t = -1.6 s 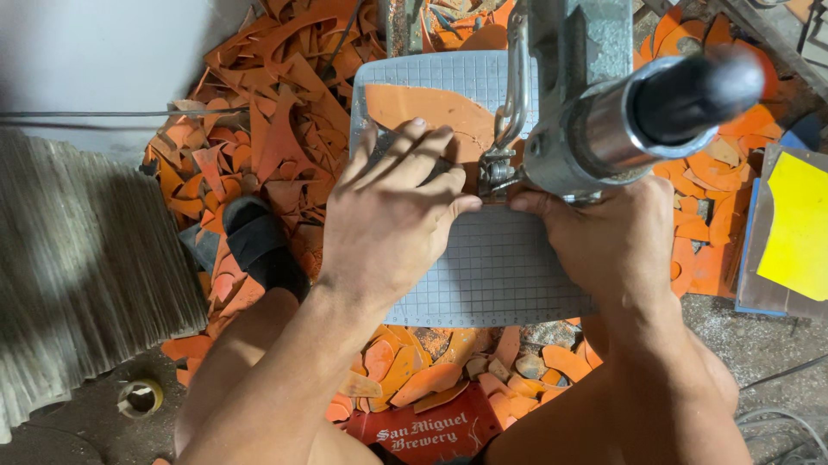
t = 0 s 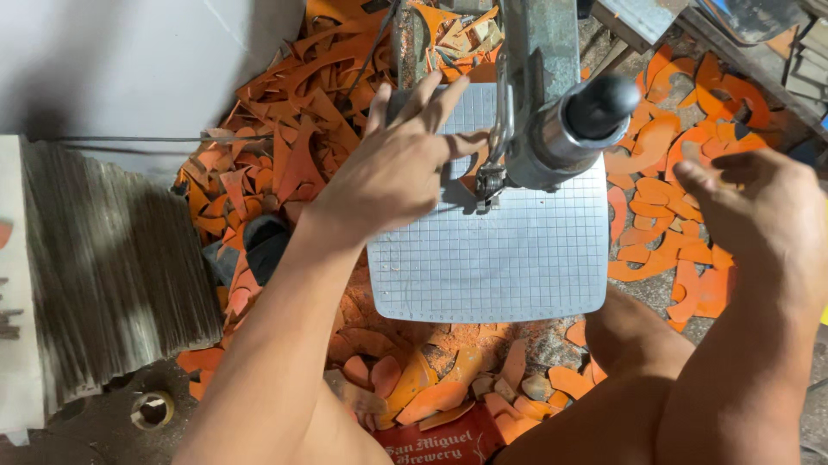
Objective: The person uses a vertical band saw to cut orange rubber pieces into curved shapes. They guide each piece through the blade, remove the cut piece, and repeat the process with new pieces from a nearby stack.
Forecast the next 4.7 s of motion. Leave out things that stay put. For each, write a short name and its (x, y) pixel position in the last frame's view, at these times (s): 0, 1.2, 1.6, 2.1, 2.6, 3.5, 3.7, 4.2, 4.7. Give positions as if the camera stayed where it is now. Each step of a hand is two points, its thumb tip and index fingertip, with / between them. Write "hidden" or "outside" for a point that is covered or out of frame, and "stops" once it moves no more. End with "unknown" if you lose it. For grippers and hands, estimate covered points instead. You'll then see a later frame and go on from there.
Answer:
curved orange rubber piece: hidden hidden hidden hidden (472, 277) (549, 321) (575, 338) (523, 249) (525, 228)
right hand: (678, 169)/(726, 166) (452, 294)/(468, 277) (393, 327)/(416, 310) (411, 351)/(421, 346) (563, 318)/(541, 310) (667, 334)/(671, 213) (595, 378)/(582, 295) (569, 293)/(559, 228) (571, 250)/(571, 199)

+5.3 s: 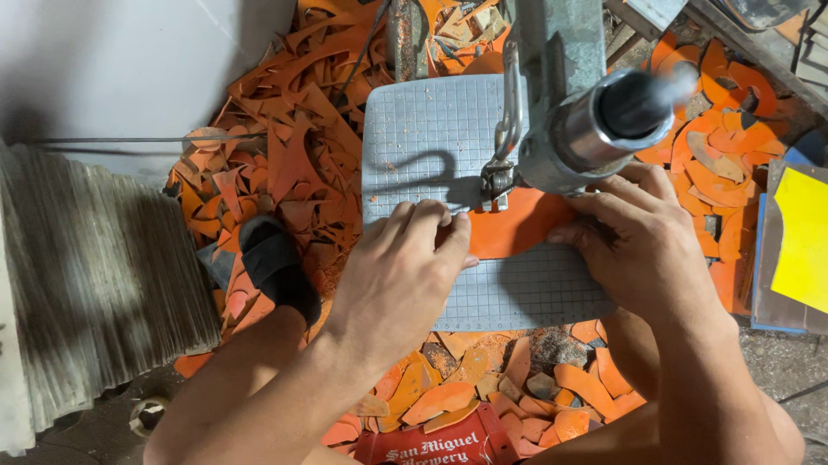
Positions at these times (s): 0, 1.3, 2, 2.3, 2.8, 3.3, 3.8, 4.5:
curved orange rubber piece: (517, 225) (502, 214) (499, 214) (497, 208) (495, 212) (495, 206) (493, 198) (495, 194)
left hand: (460, 255)/(457, 216) (434, 177)/(447, 159) (497, 264)/(439, 190) (497, 245)/(442, 172) (462, 211)/(451, 149) (461, 188)/(468, 129) (469, 183)/(449, 125) (495, 256)/(453, 188)
right hand: (559, 235)/(568, 197) (506, 252)/(549, 234) (551, 275)/(545, 234) (537, 283)/(541, 236) (488, 281)/(513, 245) (465, 263)/(496, 240) (486, 277)/(504, 220) (520, 246)/(523, 205)

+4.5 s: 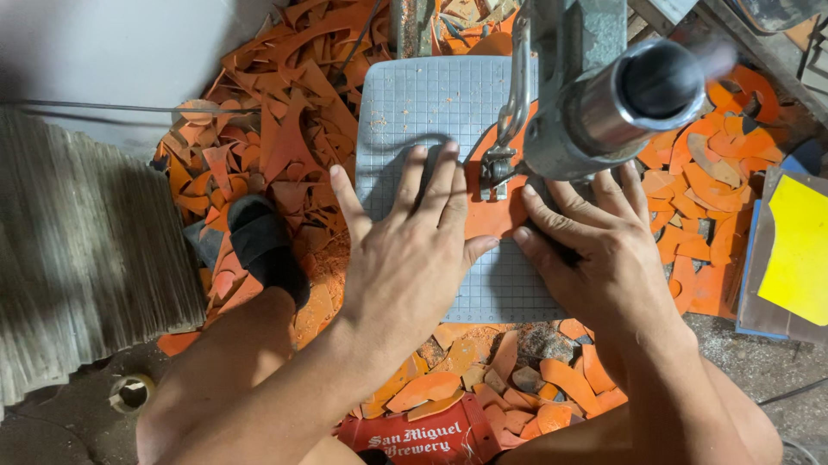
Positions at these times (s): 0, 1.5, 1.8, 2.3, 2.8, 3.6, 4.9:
curved orange rubber piece: (498, 181) (504, 150) (506, 144) (527, 143) hidden hidden hidden
half-round orange rubber offcut: hidden hidden hidden (490, 119) (524, 143) stops
left hand: (494, 244)/(455, 173) (477, 194)/(463, 130) (472, 173)/(467, 128) (459, 140)/(478, 95) (384, 68)/(366, 17) (276, 172)/(261, 172) (461, 299)/(439, 241)
right hand: (520, 235)/(526, 194) (526, 204)/(526, 167) (524, 200)/(527, 164) (524, 195)/(530, 175) (653, 173)/(665, 159) (385, 276)/(397, 282) (531, 405)/(503, 364)

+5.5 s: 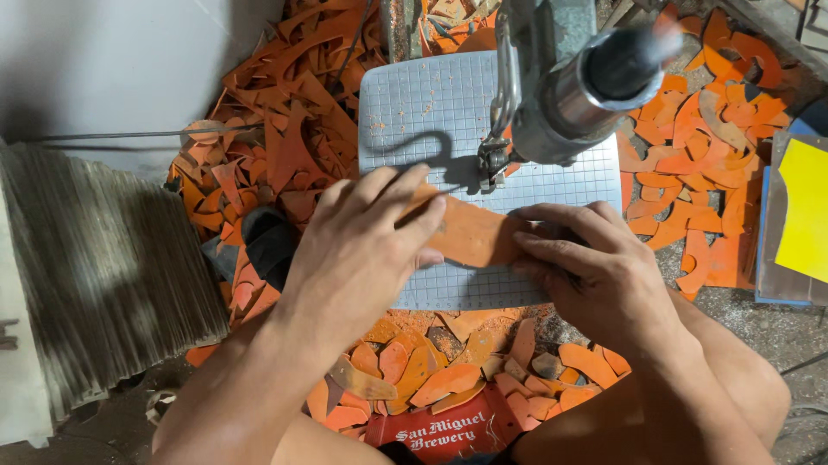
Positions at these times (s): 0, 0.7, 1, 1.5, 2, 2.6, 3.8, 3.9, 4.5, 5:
tan-orange curved rubber piece: (468, 232) (476, 207) (480, 210) (482, 205) (500, 192) (501, 186) (482, 180) (482, 180) (475, 166) (476, 164)
left hand: (442, 262)/(436, 207) (433, 220)/(440, 178) (436, 216)/(447, 183) (443, 215)/(447, 182) (469, 223)/(456, 187) (490, 220)/(462, 187) (478, 260)/(469, 221) (482, 258)/(471, 219) (504, 247)/(479, 204) (450, 240)/(453, 197)
right hand: (529, 271)/(521, 241) (518, 241)/(523, 218) (522, 247)/(525, 224) (529, 228)/(535, 205) (557, 170)/(555, 155) (576, 110)/(590, 122) (513, 209)/(513, 175) (514, 205)/(513, 173) (521, 188)/(516, 173) (474, 253)/(508, 228)

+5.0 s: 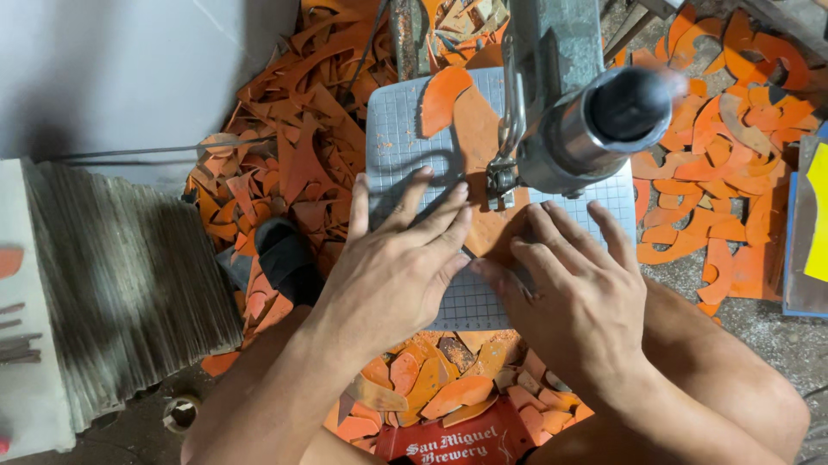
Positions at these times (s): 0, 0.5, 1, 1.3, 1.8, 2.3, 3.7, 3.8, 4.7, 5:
tan-orange curved rubber piece: (489, 183) (479, 166) (468, 156) (461, 153) (457, 138) (450, 133) hidden hidden hidden hidden
curved orange rubber piece: hidden hidden hidden hidden hidden hidden hidden hidden (480, 383) (494, 275)
left hand: (463, 260)/(465, 216) (470, 259)/(472, 211) (469, 254)/(471, 208) (470, 248)/(465, 204) (466, 234)/(464, 194) (464, 223)/(460, 186) (240, 127)/(209, 81) (266, 160)/(223, 99) (370, 225)/(360, 196) (448, 291)/(446, 246)
right hand: (487, 274)/(522, 248) (509, 258)/(533, 202) (521, 242)/(544, 228) (520, 229)/(545, 216) (531, 207)/(525, 192) (545, 186)/(530, 174) (480, 215)/(480, 209) (469, 223)/(469, 218) (561, 368)/(551, 352) (559, 281)/(557, 260)

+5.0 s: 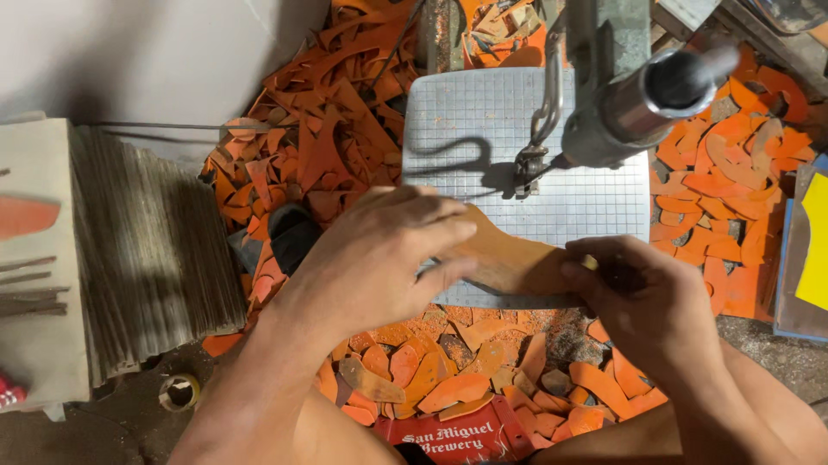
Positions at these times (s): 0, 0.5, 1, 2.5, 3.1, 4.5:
curved orange rubber piece: (511, 261) (679, 245) (543, 237) (538, 207) (534, 206) (526, 199)
left hand: (470, 270)/(470, 229) (476, 269)/(464, 243) (498, 287)/(489, 234) (486, 224)/(481, 197) (475, 190)/(481, 155) (507, 209)/(472, 150)
right hand: (571, 272)/(570, 253) (653, 296)/(652, 253) (596, 266)/(589, 224) (581, 229)/(591, 187) (554, 240)/(580, 210) (561, 272)/(561, 236)

